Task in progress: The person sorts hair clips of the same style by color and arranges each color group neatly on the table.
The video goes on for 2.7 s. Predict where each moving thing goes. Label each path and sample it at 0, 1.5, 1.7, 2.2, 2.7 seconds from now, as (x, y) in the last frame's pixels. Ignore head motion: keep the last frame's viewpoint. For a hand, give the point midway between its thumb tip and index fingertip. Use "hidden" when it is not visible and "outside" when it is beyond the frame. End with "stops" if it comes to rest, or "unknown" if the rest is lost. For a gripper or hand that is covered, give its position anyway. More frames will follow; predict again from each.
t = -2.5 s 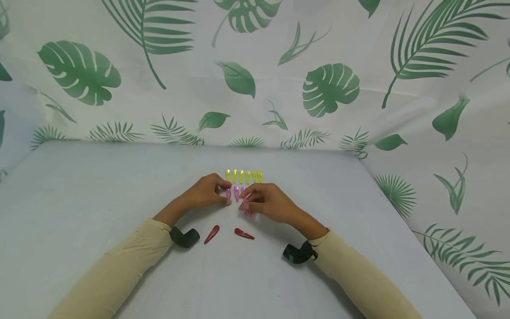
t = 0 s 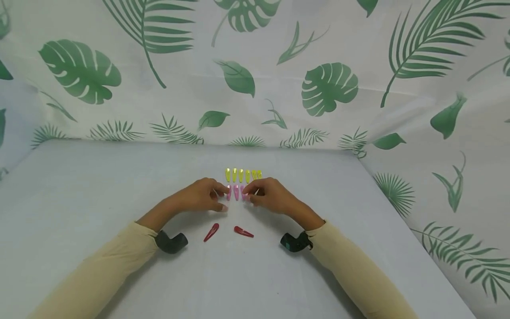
red hair clip: (211, 232) (210, 233) (215, 226) (225, 217) (229, 215)
red hair clip: (243, 232) (245, 232) (242, 231) (241, 217) (239, 214)
left hand: (237, 201) (227, 229) (231, 220) (237, 210) (239, 209)
right hand: (255, 197) (247, 230) (247, 226) (247, 209) (245, 207)

